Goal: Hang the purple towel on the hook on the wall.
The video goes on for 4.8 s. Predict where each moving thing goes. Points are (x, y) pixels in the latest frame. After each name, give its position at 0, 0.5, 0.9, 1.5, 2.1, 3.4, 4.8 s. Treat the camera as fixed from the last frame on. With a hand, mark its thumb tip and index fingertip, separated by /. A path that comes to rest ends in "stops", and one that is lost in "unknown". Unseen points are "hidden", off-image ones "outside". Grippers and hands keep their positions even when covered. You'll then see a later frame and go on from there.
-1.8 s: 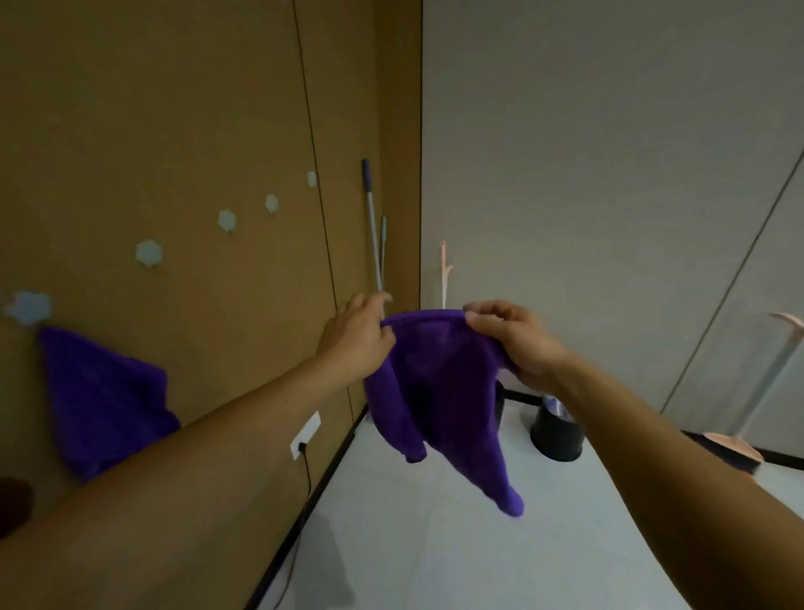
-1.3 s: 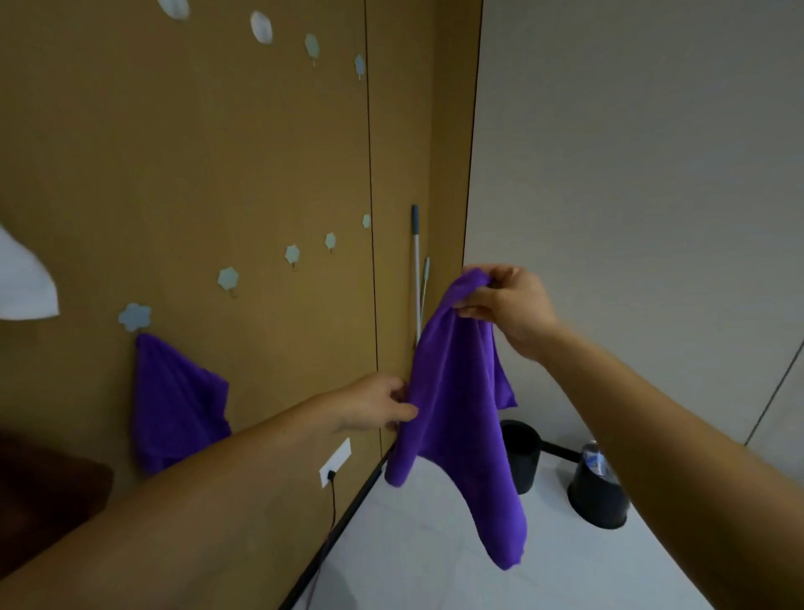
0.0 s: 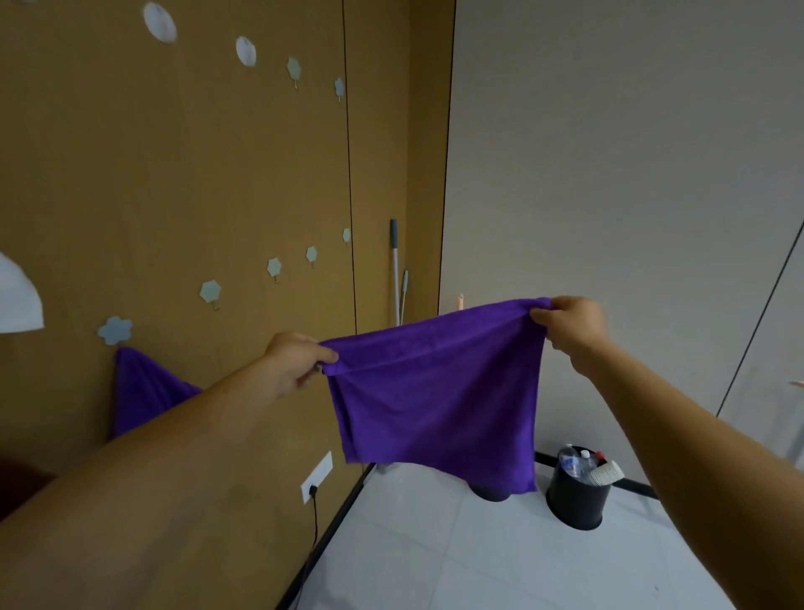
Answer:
purple towel: (440, 396) (422, 428) (425, 409) (355, 431) (252, 405) (235, 362) (263, 368)
left hand: (335, 362)/(326, 357) (328, 325)/(331, 314) (317, 350)/(333, 341) (268, 346)/(265, 359) (210, 321)/(203, 326) (196, 328)/(199, 345) (223, 343)/(226, 325)
right hand: (533, 314)/(533, 314) (538, 330)/(532, 330) (523, 340)/(527, 327) (428, 327)/(438, 324) (263, 305)/(266, 315) (223, 304)/(231, 308) (235, 342)/(224, 338)

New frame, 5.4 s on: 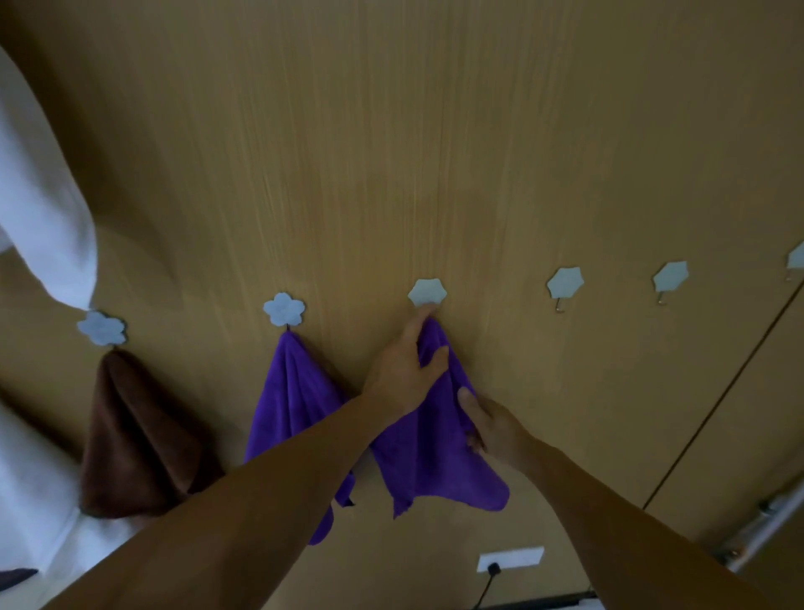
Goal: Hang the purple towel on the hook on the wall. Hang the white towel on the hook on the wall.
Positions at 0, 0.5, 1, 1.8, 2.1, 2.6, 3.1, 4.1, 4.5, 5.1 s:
purple towel: (440, 434) (474, 454) (440, 443) (361, 490) (76, 542) hidden hidden hidden hidden hidden
left hand: (444, 348)/(437, 312) (446, 334)/(446, 334) (418, 356)/(421, 310) (418, 406)/(398, 346) (419, 446)/(429, 378) outside outside outside outside unknown
right hand: (456, 396)/(453, 419) (491, 407)/(477, 408) (423, 377)/(425, 343) (443, 408)/(467, 383) (478, 456)/(514, 433) outside unknown

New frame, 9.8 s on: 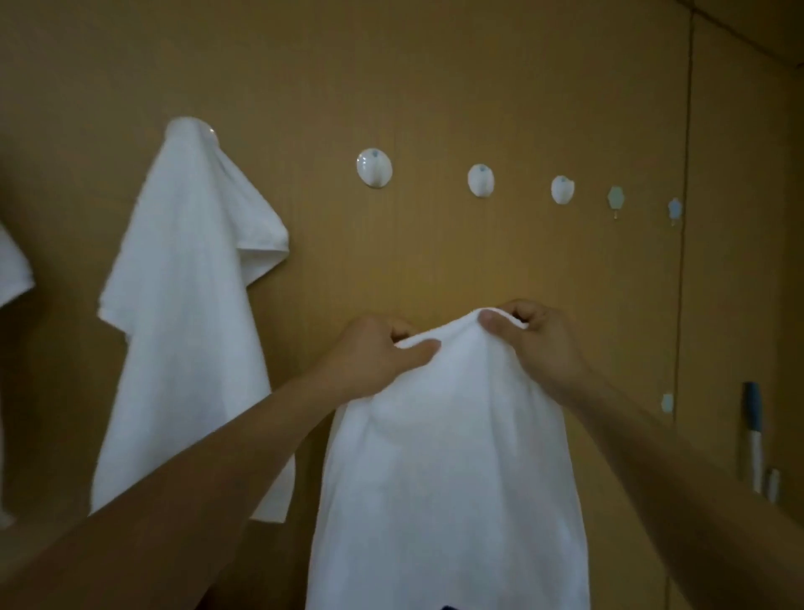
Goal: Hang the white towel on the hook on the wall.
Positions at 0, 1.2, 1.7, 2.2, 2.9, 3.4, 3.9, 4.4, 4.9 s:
white towel: (452, 472) (391, 292) (390, 285) (381, 289) (400, 314) (405, 325) (444, 455) stops
left hand: (441, 342)/(422, 362) (371, 189)/(343, 185) (393, 167)/(371, 184) (384, 183)/(369, 187) (395, 196)/(390, 216) (412, 293)/(362, 259) (434, 419)/(396, 349) outside unknown
right hand: (482, 313)/(487, 328) (396, 177)/(404, 158) (402, 189)/(405, 192) (394, 206)/(393, 200) (394, 207)/(388, 225) (414, 277)/(412, 273) (453, 384)/(477, 369) outside unknown

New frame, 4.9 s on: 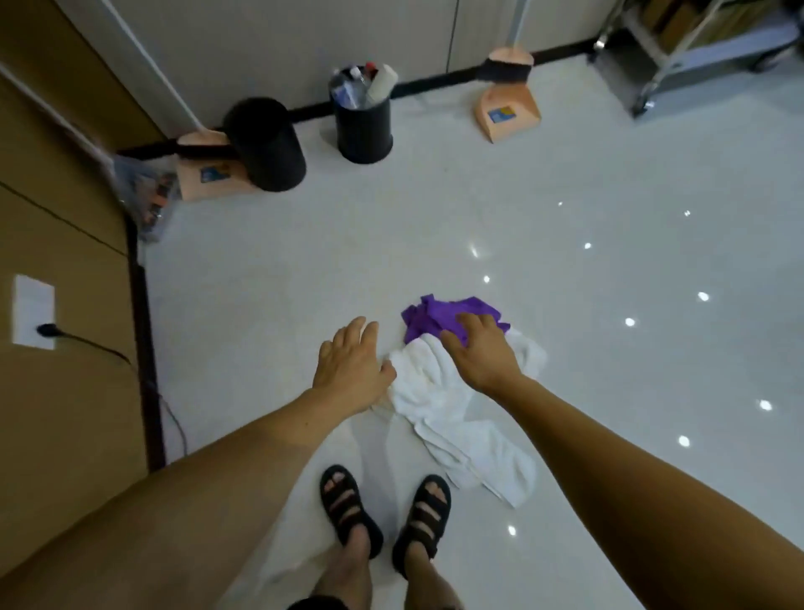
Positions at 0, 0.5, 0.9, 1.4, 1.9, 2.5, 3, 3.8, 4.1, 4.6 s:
white towel: (484, 459) (484, 459) (487, 444) (445, 330) outside hidden hidden hidden hidden hidden
left hand: (390, 360)/(372, 319) (407, 424)/(400, 402) (406, 422)/(401, 403) (443, 309)/(427, 265) outside unknown
right hand: (445, 335)/(458, 320) (438, 423)/(444, 413) (442, 417)/(443, 421) (474, 289)/(467, 290) outside unknown

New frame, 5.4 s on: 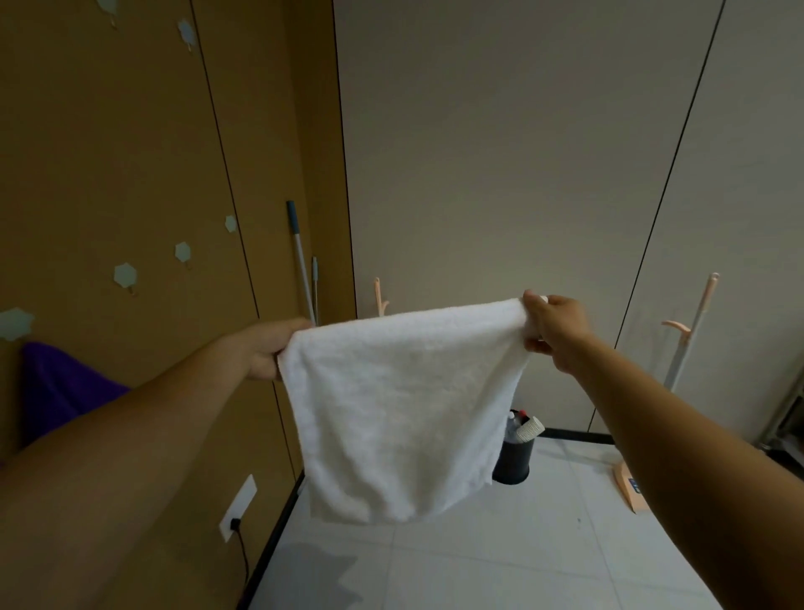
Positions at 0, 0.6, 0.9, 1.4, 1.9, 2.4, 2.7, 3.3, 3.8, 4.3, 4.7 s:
white towel: (402, 409) (410, 400) (414, 416) (387, 426) (284, 360) (106, 297) (20, 224) outside outside outside outside
left hand: (324, 330)/(331, 340) (295, 312)/(307, 306) (302, 323)/(309, 328) (312, 345)/(296, 362) (139, 247)/(138, 218) (58, 172)/(26, 179) outside outside outside outside outside
right hand: (525, 292)/(523, 306) (522, 313)/(516, 327) (501, 316)/(509, 322) (464, 318)/(475, 325) (309, 235)/(304, 232) (102, 147)/(113, 164) outside/(14, 70) outside outside outside outside

